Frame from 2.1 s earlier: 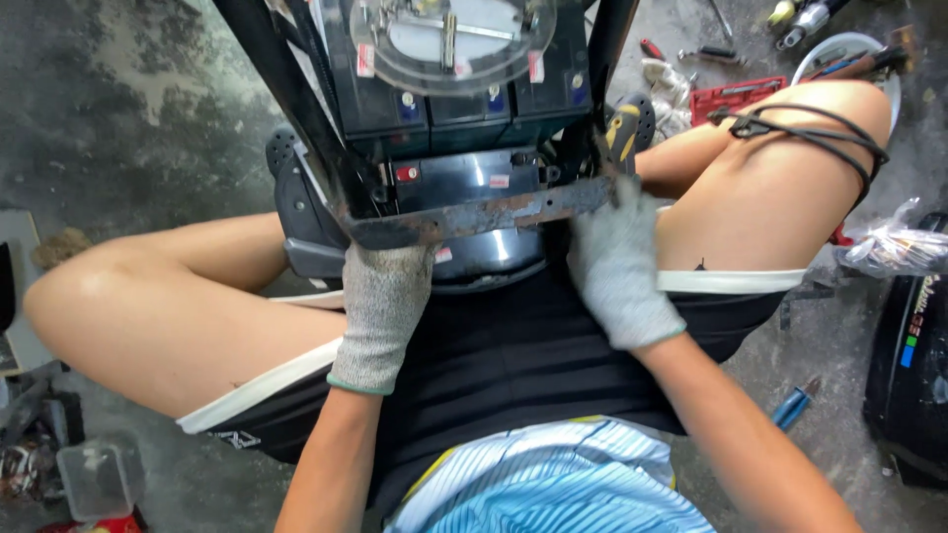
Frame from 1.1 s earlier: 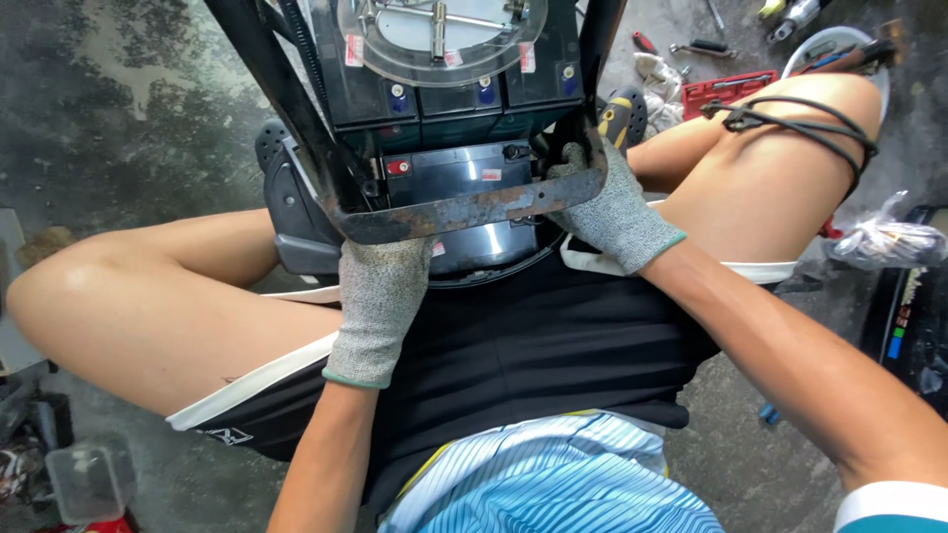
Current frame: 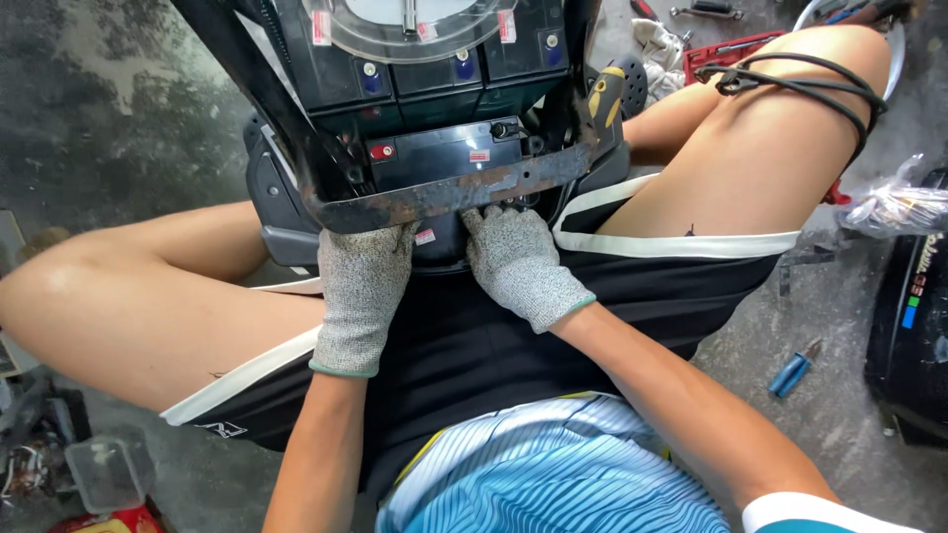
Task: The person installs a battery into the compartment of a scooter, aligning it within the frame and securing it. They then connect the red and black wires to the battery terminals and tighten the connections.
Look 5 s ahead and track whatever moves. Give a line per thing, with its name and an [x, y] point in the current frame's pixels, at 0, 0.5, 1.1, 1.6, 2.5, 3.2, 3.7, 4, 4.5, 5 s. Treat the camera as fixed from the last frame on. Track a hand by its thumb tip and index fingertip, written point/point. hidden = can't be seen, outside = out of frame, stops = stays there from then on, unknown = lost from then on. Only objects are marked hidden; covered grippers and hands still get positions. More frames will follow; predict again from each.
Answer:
black lead-acid battery: [449, 238] [445, 241] [439, 240] [436, 241] [429, 247] [432, 248] [442, 253] [438, 251] [449, 240] [446, 240]
left hand: [411, 221]/[401, 212] [405, 225]/[390, 212] [405, 225]/[393, 210] [401, 228]/[389, 206] [405, 229]/[394, 216] [400, 238]/[421, 222] [421, 239]/[413, 216] [407, 237]/[405, 230] [404, 238]/[414, 214] [408, 234]/[415, 216]
right hand: [473, 242]/[472, 209] [484, 246]/[471, 213] [480, 252]/[461, 205] [441, 224]/[444, 205] [438, 231]/[446, 218] [433, 233]/[437, 207] [425, 240]/[434, 209] [423, 241]/[429, 214] [466, 289]/[479, 227] [438, 282]/[468, 205]

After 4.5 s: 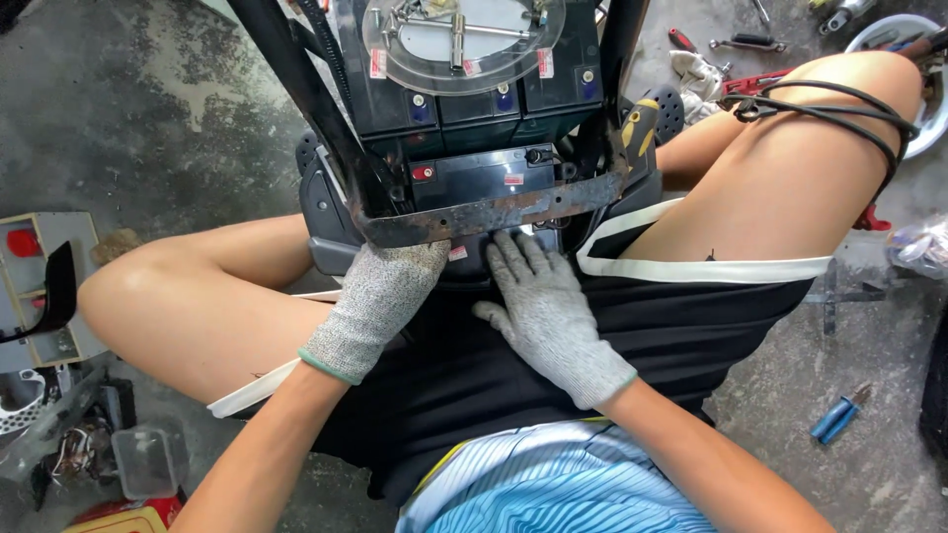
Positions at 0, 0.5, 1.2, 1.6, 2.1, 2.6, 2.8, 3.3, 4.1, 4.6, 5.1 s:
black lead-acid battery: [470, 258] [466, 257] [476, 246] [462, 256] [459, 259] [454, 261] [452, 260] [459, 256] [504, 238] [508, 235] [468, 249]
left hand: [427, 253]/[437, 232] [431, 250]/[438, 233] [436, 238]/[431, 236] [441, 243]/[423, 238] [430, 250]/[438, 234] [423, 247]/[432, 235] [429, 244]/[428, 244] [437, 243]/[436, 242] [448, 248]/[446, 238] [446, 237]/[446, 228] [442, 232]/[439, 231]
right hand: [483, 305]/[498, 246] [457, 297]/[489, 225] [453, 292]/[455, 235] [468, 279]/[472, 228] [471, 265]/[476, 231] [475, 254]/[474, 233] [474, 254]/[471, 231] [460, 288]/[472, 230] [462, 274]/[479, 231] stops

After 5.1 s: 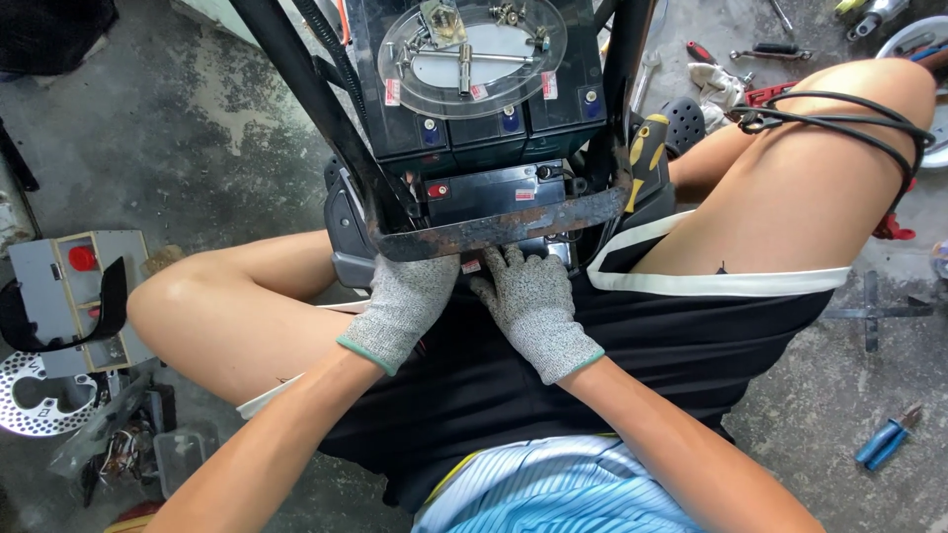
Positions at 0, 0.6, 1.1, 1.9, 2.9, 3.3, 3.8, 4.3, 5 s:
black lead-acid battery: [477, 262] [477, 236] [460, 237] [472, 242] [461, 245] [460, 241] [477, 228] [478, 262] [489, 257]
left hand: [451, 245]/[449, 244] [441, 250]/[439, 259] [441, 253]/[432, 242] [419, 251]/[408, 227] [418, 266]/[409, 253] [418, 259]/[420, 245] [427, 251]/[421, 251] [449, 258]/[437, 243] [447, 257]/[439, 259]
right hand: [475, 284]/[492, 247] [488, 291]/[496, 246] [485, 288]/[483, 237] [504, 256]/[495, 241] [473, 259]/[495, 235] [481, 257]/[488, 241] [488, 258]/[497, 251] [494, 277]/[509, 253] [482, 267]/[521, 234]

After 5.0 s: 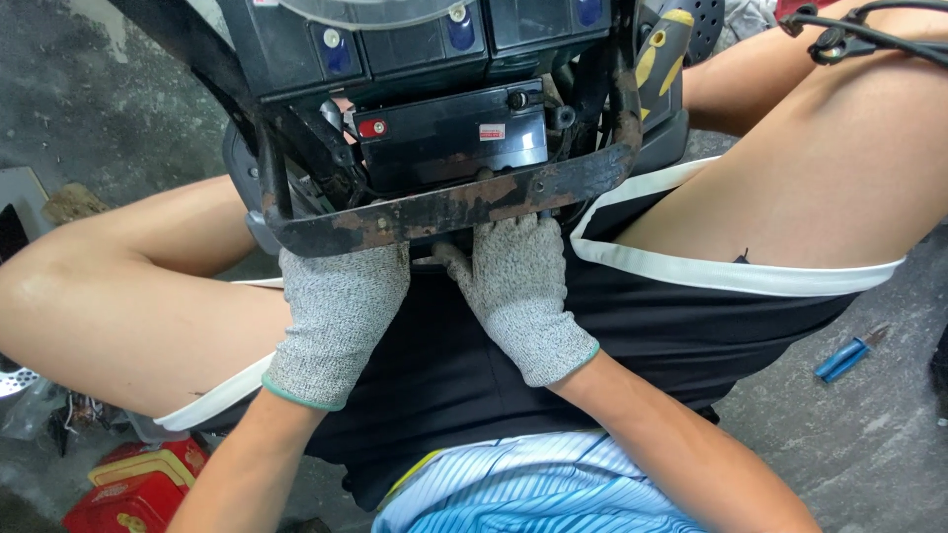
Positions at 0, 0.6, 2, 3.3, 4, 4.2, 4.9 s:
black lead-acid battery: [444, 246] [441, 248] [392, 267] [430, 294] [430, 294] [430, 294] [424, 252]
small metal terminal bolt: hidden hidden [260, 318] [459, 425] [453, 411] [377, 336] hidden
left hand: [391, 242]/[382, 242] [405, 227]/[397, 225] [247, 340]/[251, 319] [444, 434]/[458, 417] [439, 430]/[442, 407] [369, 356]/[361, 338] [365, 252]/[355, 239]
right hand: [438, 252]/[489, 205] [440, 262]/[473, 211] [410, 286]/[412, 241] [492, 443]/[482, 411] [463, 425]/[460, 391] [449, 331]/[452, 286] [421, 248]/[431, 218]

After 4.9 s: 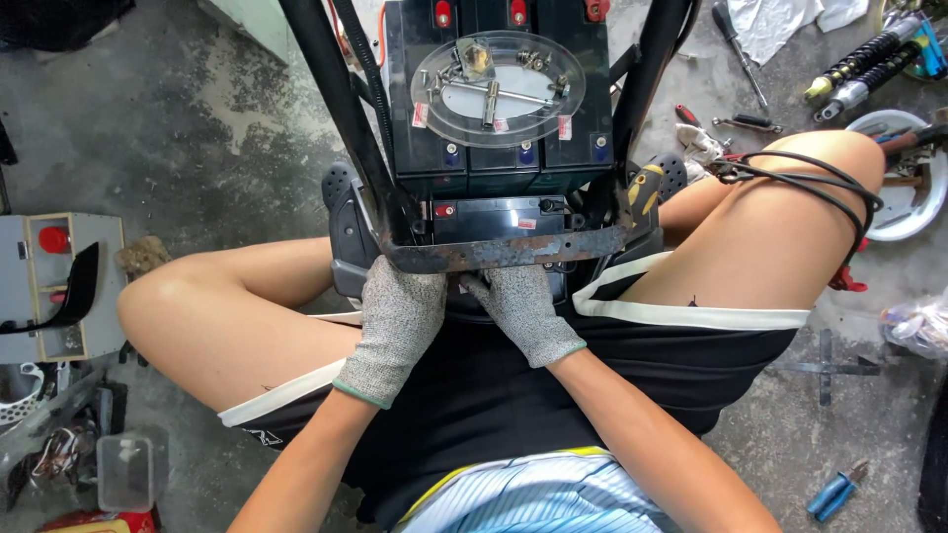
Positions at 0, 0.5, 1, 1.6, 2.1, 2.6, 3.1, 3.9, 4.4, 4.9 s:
clear plastic lid holding bolts and a T-wrench: [496, 89] [496, 89] [496, 89] [496, 89] [494, 77] [493, 78] [502, 75] [521, 74] [541, 75] [545, 61]
black lead-acid battery: [468, 284] [478, 282] [489, 260] stops
left hand: [441, 262]/[432, 255] [450, 273]/[452, 268] [454, 304]/[462, 298] [387, 222]/[414, 206] [407, 68]/[399, 70] [414, 75]/[410, 86] [423, 77]/[419, 85] [449, 59]/[439, 62] [484, 25]/[478, 17] outside
right hand: [466, 281]/[475, 261] [464, 286]/[470, 264] [471, 333]/[472, 302] [607, 90]/[622, 64] [578, 86]/[588, 88] [570, 79]/[584, 85] [579, 76]/[592, 80] [598, 96]/[601, 107] [589, 127]/[590, 146] [652, 167]/[649, 179]

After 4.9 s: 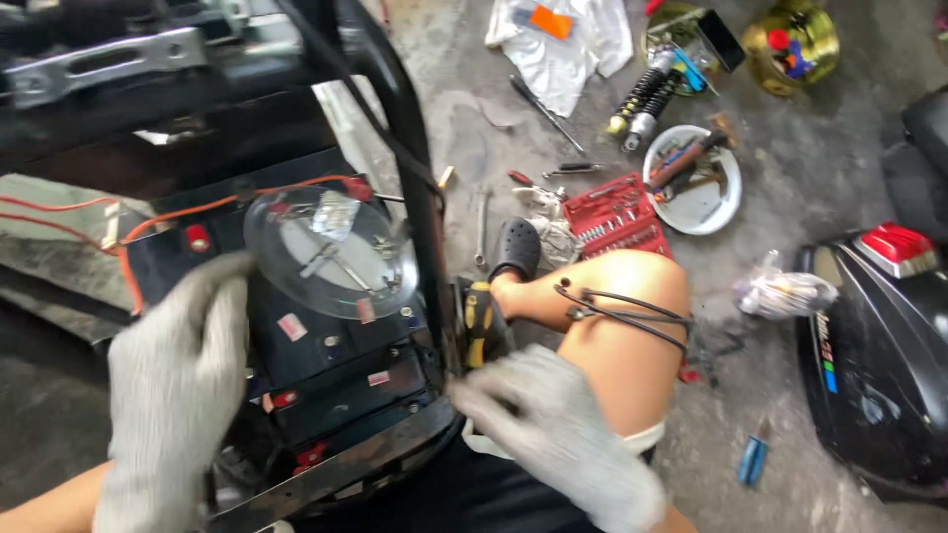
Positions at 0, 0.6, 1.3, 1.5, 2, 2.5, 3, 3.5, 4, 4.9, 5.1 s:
black battery cable with red terminal cap: [637, 302] [649, 284] [632, 181] [495, 249] outside outside [200, 516] [155, 482] [178, 406] [173, 399] [184, 398]
left hand: [245, 281]/[250, 256] [582, 302]/[575, 303] [572, 261]/[574, 248] [433, 321]/[432, 292] outside/[118, 530] outside [102, 507]/[96, 480] [59, 471]/[81, 428] [184, 419]/[177, 417] [184, 424]/[176, 426] [190, 417]/[188, 423]
right hand: [475, 383]/[481, 380] [703, 320]/[702, 292] [700, 315]/[695, 292] [710, 311]/[705, 286] [526, 389]/[516, 359] [347, 489]/[317, 428] [342, 480]/[338, 444] [303, 473]/[291, 450] [290, 491]/[284, 469] [214, 395]/[231, 363] [247, 382]/[243, 366]

